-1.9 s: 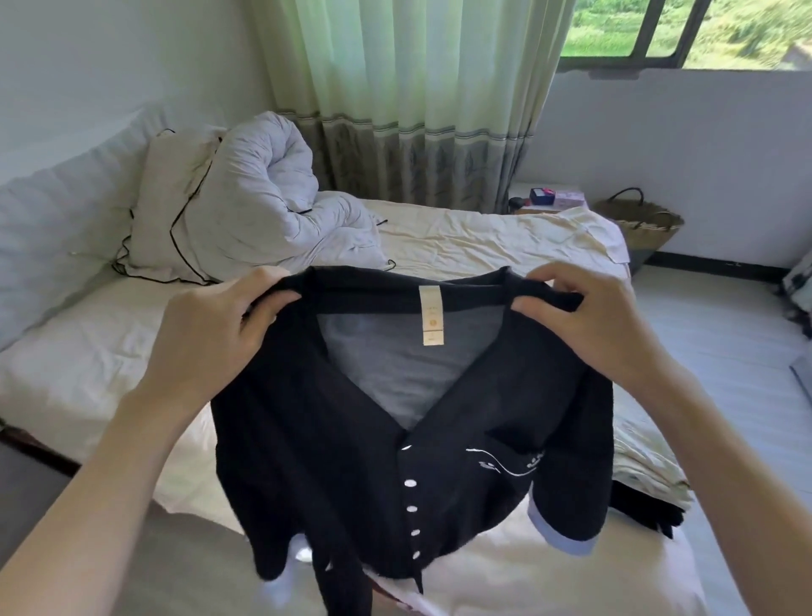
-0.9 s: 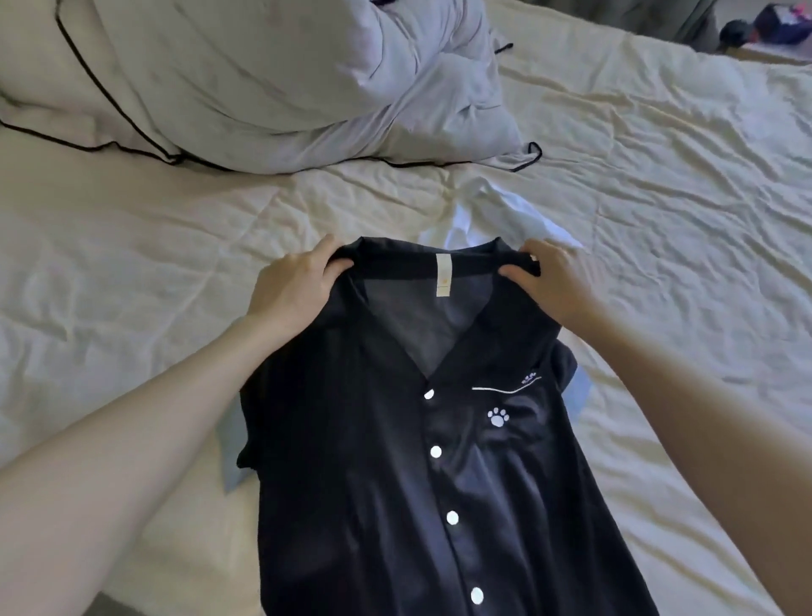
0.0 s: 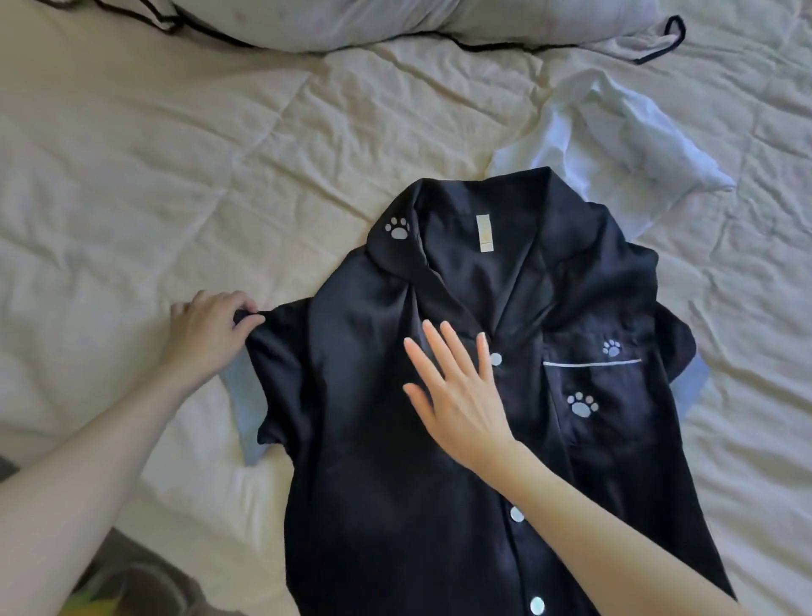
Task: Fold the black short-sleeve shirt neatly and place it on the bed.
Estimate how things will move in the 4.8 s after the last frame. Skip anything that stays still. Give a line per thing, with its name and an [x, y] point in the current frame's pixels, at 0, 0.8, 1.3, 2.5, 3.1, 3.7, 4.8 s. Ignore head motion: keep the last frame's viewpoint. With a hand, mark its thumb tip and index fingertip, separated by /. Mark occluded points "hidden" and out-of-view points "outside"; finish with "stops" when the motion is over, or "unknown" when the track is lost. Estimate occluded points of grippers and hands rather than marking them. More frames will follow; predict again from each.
black satin short-sleeve shirt: [501, 470] [501, 469] [468, 498] [479, 479] [470, 468] [500, 498] [548, 514]
left hand: [259, 313]/[251, 309] [132, 335]/[129, 328] [420, 404]/[424, 350] [330, 455]/[311, 453] [370, 466]/[361, 411] [519, 458]/[513, 379] [531, 338]/[532, 320]
right hand: [409, 385]/[412, 344] [236, 469]/[225, 412] [445, 372]/[418, 380] [333, 284]/[341, 287] [461, 346]/[455, 329] [651, 365]/[644, 373] [685, 428]/[683, 409]

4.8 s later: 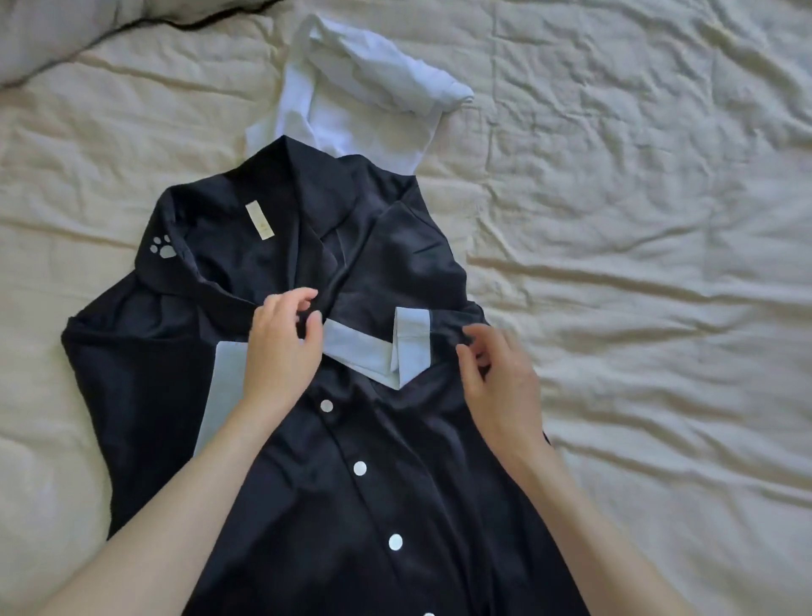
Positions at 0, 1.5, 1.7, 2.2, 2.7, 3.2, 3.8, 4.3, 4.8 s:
black satin short-sleeve shirt: [355, 470] [358, 447] [358, 454] [370, 441] [374, 488] [367, 481] [377, 499] [388, 575] [354, 612]
left hand: [311, 310]/[313, 292] outside/[406, 595] outside outside outside outside outside outside outside
right hand: [465, 344]/[464, 327] [626, 573]/[634, 595] [671, 566]/[679, 583] [744, 579]/[734, 564] outside/[545, 573] outside/[672, 574] [711, 612]/[701, 587] [750, 600]/[742, 603] [695, 388]/[718, 397]

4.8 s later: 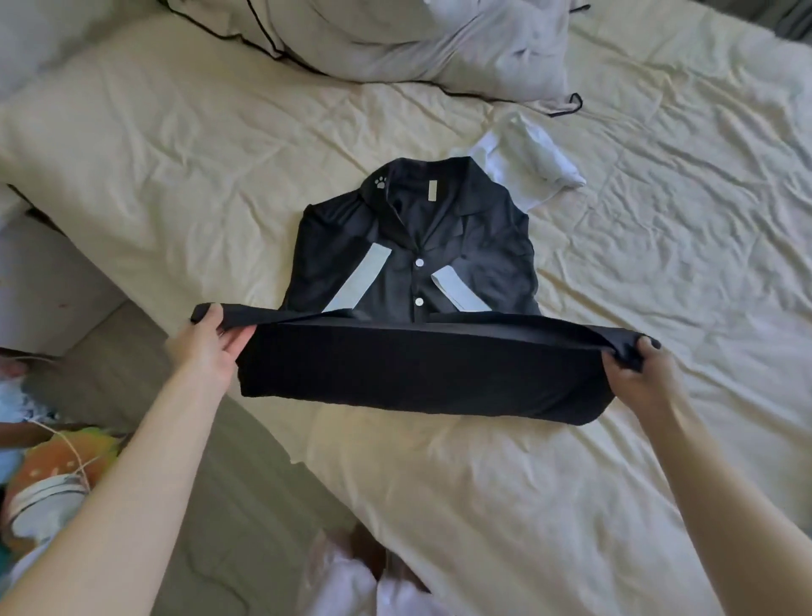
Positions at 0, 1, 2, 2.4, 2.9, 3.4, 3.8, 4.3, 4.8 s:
black satin short-sleeve shirt: [419, 318] [414, 239] [425, 250] [423, 248] [450, 206] [490, 242] [487, 245] [471, 310] [472, 297]
left hand: [222, 307]/[222, 310] [308, 158]/[310, 154] [264, 301]/[263, 307] [270, 305]/[271, 313] [429, 197]/[427, 199] [461, 333]/[472, 308] [396, 332]/[428, 313] [399, 364]/[416, 377] [389, 309]/[404, 305]
right hand: [635, 340]/[642, 338] [560, 175]/[558, 181] [429, 311]/[435, 288] [375, 337]/[378, 315] [484, 257]/[467, 260] [551, 302]/[549, 306] [551, 322]/[547, 328] [538, 420]/[543, 418] [557, 325]/[560, 324]

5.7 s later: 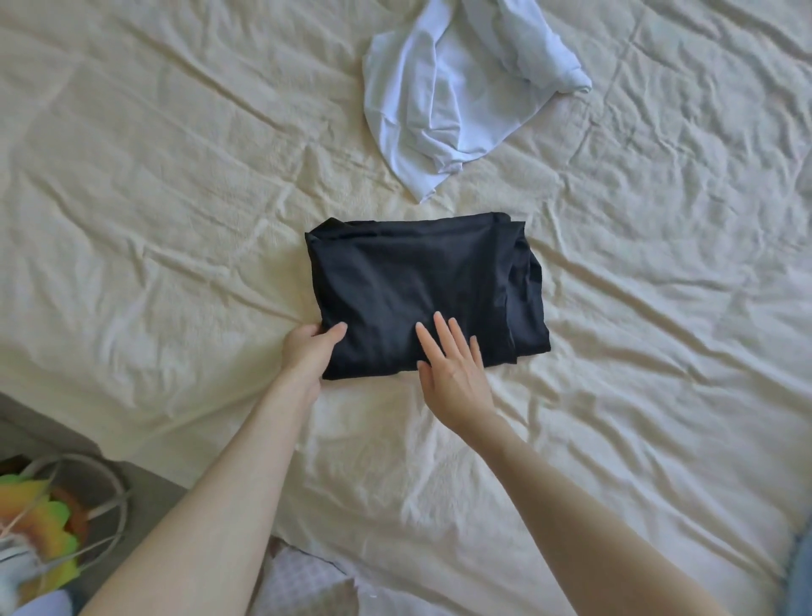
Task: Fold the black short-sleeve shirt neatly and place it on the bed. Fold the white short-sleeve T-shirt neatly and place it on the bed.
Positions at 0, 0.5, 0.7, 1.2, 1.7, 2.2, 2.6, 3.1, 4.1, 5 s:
black satin short-sleeve shirt: [426, 296] [503, 272] [525, 292] [516, 307] [501, 371] [538, 485] outside outside outside outside
left hand: [343, 323]/[334, 323] [548, 320]/[524, 288] [507, 308]/[504, 284] [490, 238]/[499, 223] [444, 308]/[459, 303] [459, 398]/[477, 396] [785, 495]/outside outside outside outside
right hand: [424, 357]/[423, 320] [559, 360]/[539, 351] [545, 365]/[528, 370] [507, 350]/[498, 344] [523, 406]/[523, 393] [568, 511]/[566, 493] outside outside outside outside

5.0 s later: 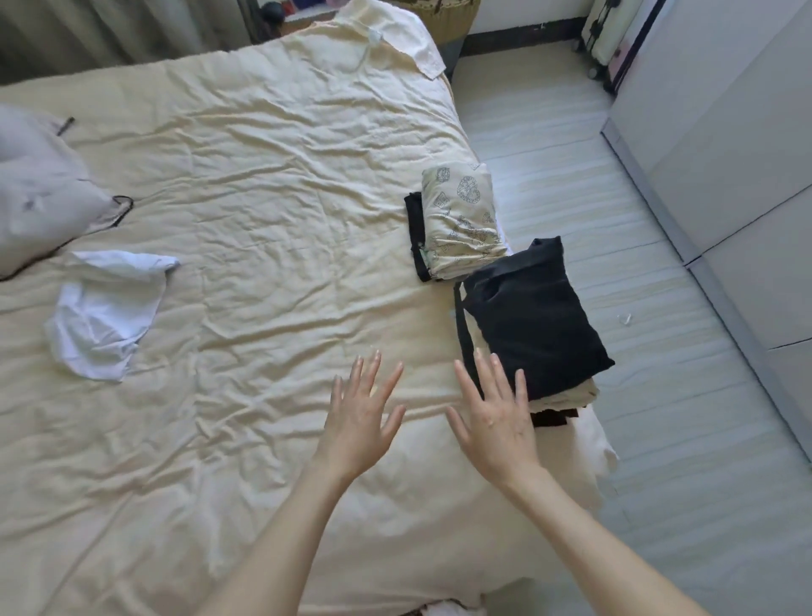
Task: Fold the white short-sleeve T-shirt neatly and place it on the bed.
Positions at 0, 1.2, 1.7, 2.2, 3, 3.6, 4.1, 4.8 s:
white T-shirt with pink lettering: [108, 309] [108, 309] [132, 323] [94, 391] [77, 450] [62, 273] [5, 459] [89, 345]
left hand: [402, 402]/[398, 358] [118, 368]/[111, 338] [132, 367]/[123, 371] [55, 428]/[51, 434] outside outside outside outside
right hand: [448, 410]/[460, 364] [209, 410]/[213, 365] [211, 403]/[217, 362] [68, 464]/[66, 450] outside outside outside outside

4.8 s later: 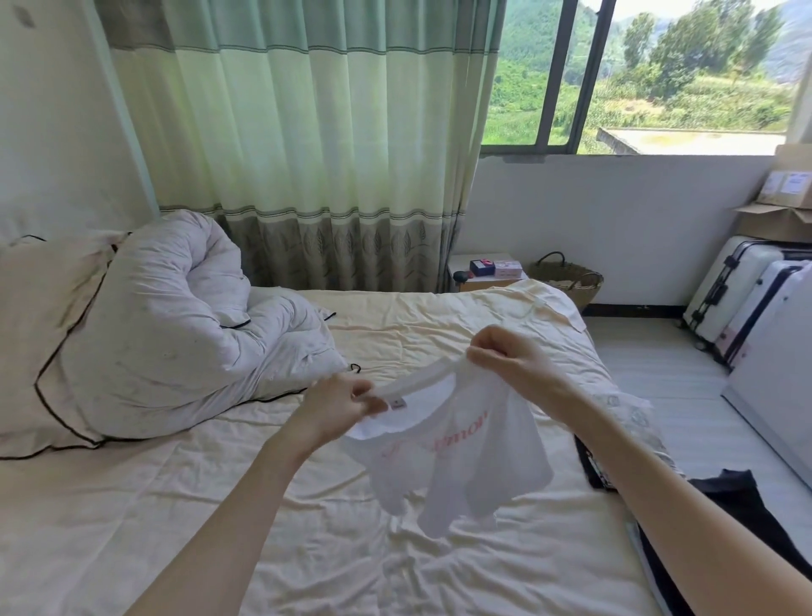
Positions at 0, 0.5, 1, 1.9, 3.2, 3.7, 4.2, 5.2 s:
white T-shirt with pink lettering: [454, 451] [447, 491] [445, 540] outside [434, 567] [427, 578] stops
left hand: [388, 405]/[376, 409] [342, 373]/[344, 378] [368, 450]/[356, 459] [361, 463]/[360, 466] outside outside [327, 531]/[324, 523] [329, 491]/[327, 494]
right hand: [458, 349]/[466, 357] [506, 357]/[513, 369] [540, 435]/[533, 431] [580, 464]/[590, 477] outside outside [421, 557]/[427, 536] [340, 553]/[346, 522]

